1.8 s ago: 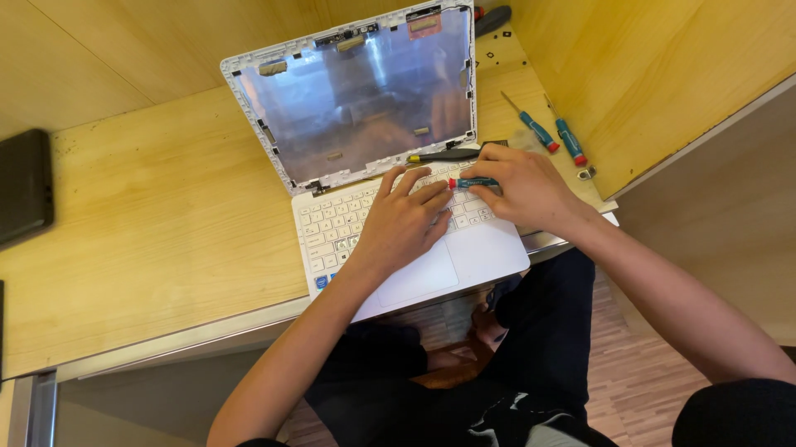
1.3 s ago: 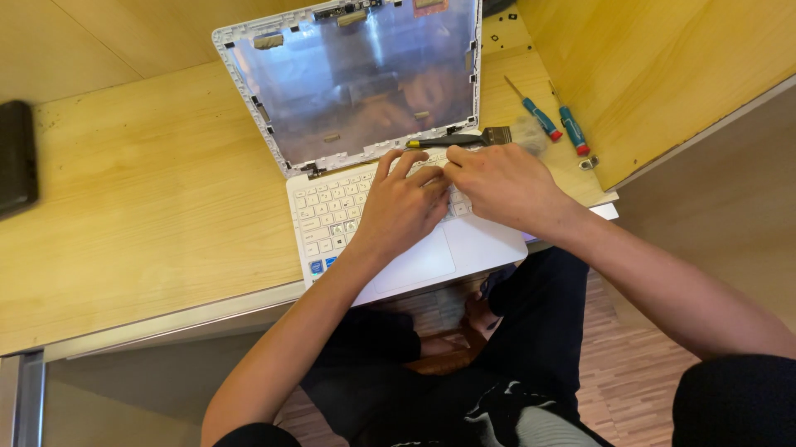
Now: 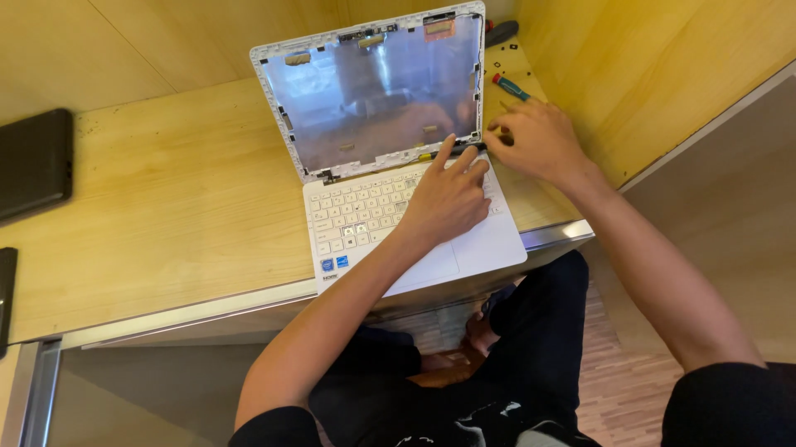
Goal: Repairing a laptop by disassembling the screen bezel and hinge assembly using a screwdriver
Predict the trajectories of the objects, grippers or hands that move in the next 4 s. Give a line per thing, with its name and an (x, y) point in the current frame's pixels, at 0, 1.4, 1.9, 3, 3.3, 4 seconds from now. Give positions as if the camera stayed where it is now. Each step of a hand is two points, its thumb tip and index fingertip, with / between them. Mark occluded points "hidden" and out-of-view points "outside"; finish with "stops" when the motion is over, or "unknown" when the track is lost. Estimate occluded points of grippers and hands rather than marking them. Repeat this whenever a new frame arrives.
black brush with yellow tip: (474, 149) (500, 142) (495, 148) (497, 150) stops
left hand: (487, 199)/(478, 183) (481, 183)/(487, 175) (487, 186)/(494, 163) (483, 182)/(494, 178) stops
right hand: (484, 135)/(493, 133) (502, 149)/(507, 133) (499, 155)/(506, 137) (502, 157)/(508, 139) stops

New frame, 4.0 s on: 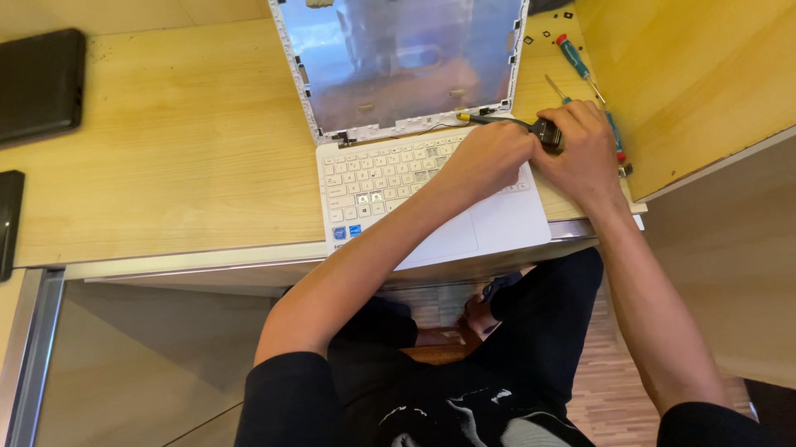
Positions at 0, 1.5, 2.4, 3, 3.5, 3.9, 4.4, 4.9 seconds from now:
black brush with yellow tip: (530, 127) (575, 121) (569, 124) (566, 123) (552, 122) (579, 113) (565, 126) (533, 132)
left hand: (508, 162)/(516, 154) (477, 174)/(484, 164) (470, 166)/(481, 162) (472, 170)/(475, 157) (474, 169)/(479, 160) (472, 171)/(475, 165) (464, 136)/(455, 137) (454, 151)/(446, 151)
right hand: (528, 132)/(540, 118) (559, 120)/(580, 125) (551, 123)/(565, 132) (550, 123)/(564, 134) (542, 121)/(555, 128) (559, 105)/(561, 118) (521, 136)/(521, 117) (514, 151)/(532, 167)

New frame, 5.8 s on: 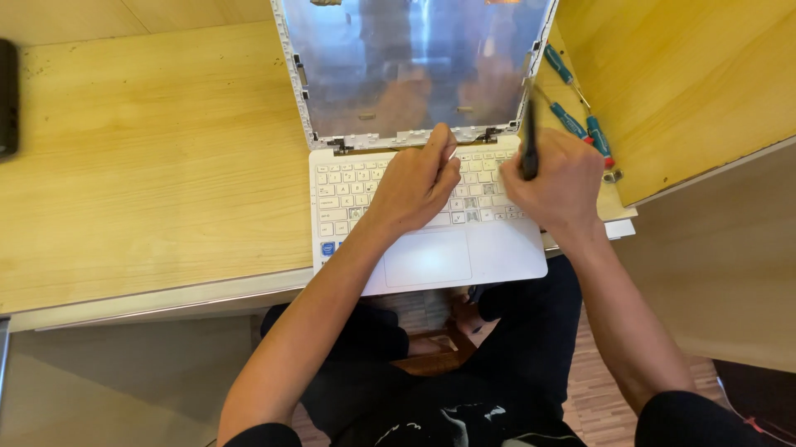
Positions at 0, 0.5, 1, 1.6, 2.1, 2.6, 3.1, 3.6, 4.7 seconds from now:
black brush with yellow tip: (530, 151) (542, 144) (524, 157) (569, 133) (573, 133) (573, 130) (569, 132) (569, 128) (556, 152)
left hand: (455, 161)/(449, 160) (463, 169)/(457, 162) (463, 162)/(465, 158) (478, 179)/(478, 179) (491, 184)/(495, 180) (487, 188)/(490, 185) (492, 214)/(492, 187) (476, 205)/(472, 186) (453, 169)/(448, 167)
right hand: (520, 157)/(538, 169) (529, 155)/(546, 165) (500, 168)/(516, 173) (529, 136)/(533, 141) (532, 135)/(536, 139) (533, 132)/(536, 138) (529, 134)/(533, 137) (529, 131)/(534, 136) (503, 152)/(511, 145)

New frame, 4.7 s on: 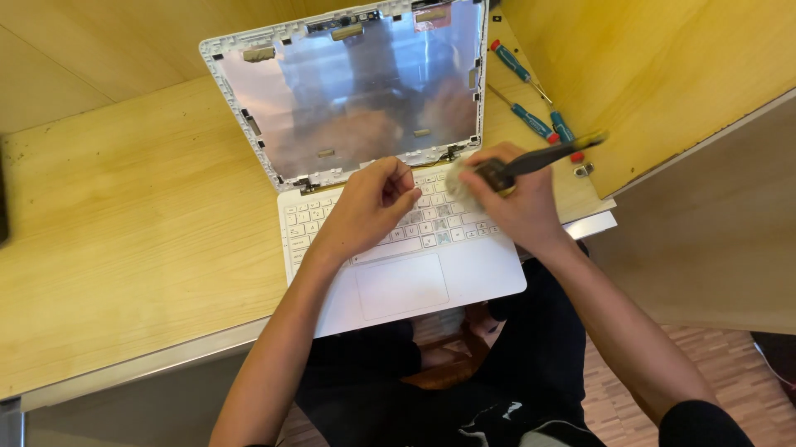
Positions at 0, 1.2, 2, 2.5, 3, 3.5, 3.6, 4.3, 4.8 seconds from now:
black brush with yellow tip: (512, 168) (458, 221) (457, 207) (468, 243) (468, 211) (438, 236) (477, 188) (476, 190) (448, 181)
small white keycap: hidden (400, 178) (385, 168) (383, 168) (386, 169) (383, 169) (387, 171) hidden hidden
left hand: (414, 196)/(410, 193) (398, 185)/(394, 182) (402, 178)/(395, 175) (401, 179)/(394, 175) (402, 180)/(395, 177) (400, 178)/(393, 175) (401, 180)/(393, 177) (415, 219)/(412, 217) (414, 218)/(410, 213)
right hand: (460, 173)/(466, 165) (441, 206)/(441, 210) (451, 201)/(438, 195) (447, 236)/(428, 227) (464, 208)/(442, 204) (457, 234)/(433, 221) (482, 196)/(462, 185) (463, 201)/(454, 194) (453, 199)/(450, 182)

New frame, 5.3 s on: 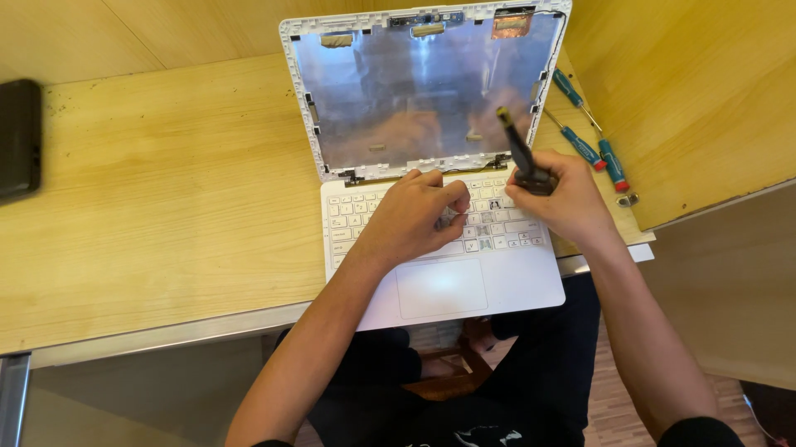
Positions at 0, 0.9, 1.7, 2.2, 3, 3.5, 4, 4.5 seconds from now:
black brush with yellow tip: (527, 168) (504, 188) (487, 179) (510, 154) (506, 168) (549, 181) (588, 172) (570, 168)
left hand: (461, 218)/(459, 212) (461, 216)/(460, 213) (462, 218)/(460, 215) (475, 212)/(472, 214) (473, 214)/(472, 212) (477, 221)/(476, 218) (481, 214)/(482, 210) (499, 239)/(487, 226)
right hand: (508, 197)/(507, 182) (495, 207)/(496, 196) (496, 203)/(501, 196) (505, 187)/(510, 183) (510, 198)/(506, 194) (531, 209)/(524, 192) (543, 192)/(544, 182) (533, 186)/(531, 179)

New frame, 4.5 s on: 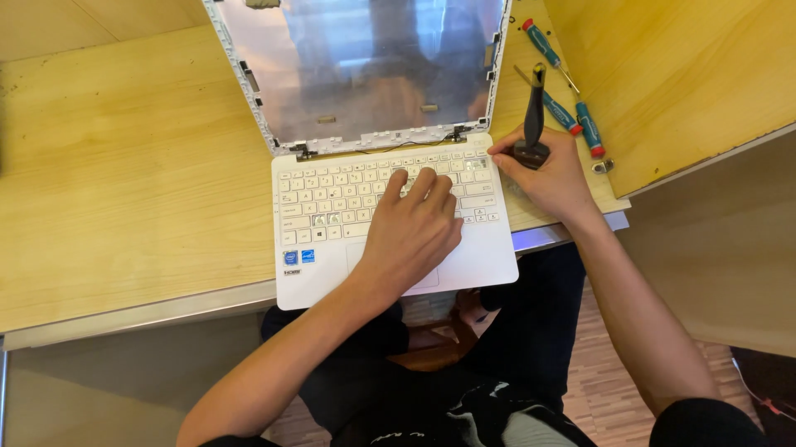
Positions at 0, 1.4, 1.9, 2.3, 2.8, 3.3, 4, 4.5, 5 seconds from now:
black brush with yellow tip: (531, 140) (545, 141) (544, 142) (545, 142) (544, 142) (547, 144) (547, 148) (419, 176) (446, 164)
left hand: (454, 216)/(442, 201) (421, 195)/(426, 190) (412, 204)/(424, 195) (409, 200)/(422, 191) (412, 197)/(426, 189) (420, 191)/(428, 188) (416, 245)/(411, 245) (410, 239)/(403, 241) (410, 234)/(401, 233)
right hand: (494, 160)/(492, 152) (499, 160)/(499, 152) (499, 161)/(499, 151) (499, 160)/(499, 152) (499, 159)/(499, 152) (500, 160)/(501, 151) (498, 146)/(489, 144) (406, 187)/(427, 180) (433, 195)/(457, 186)

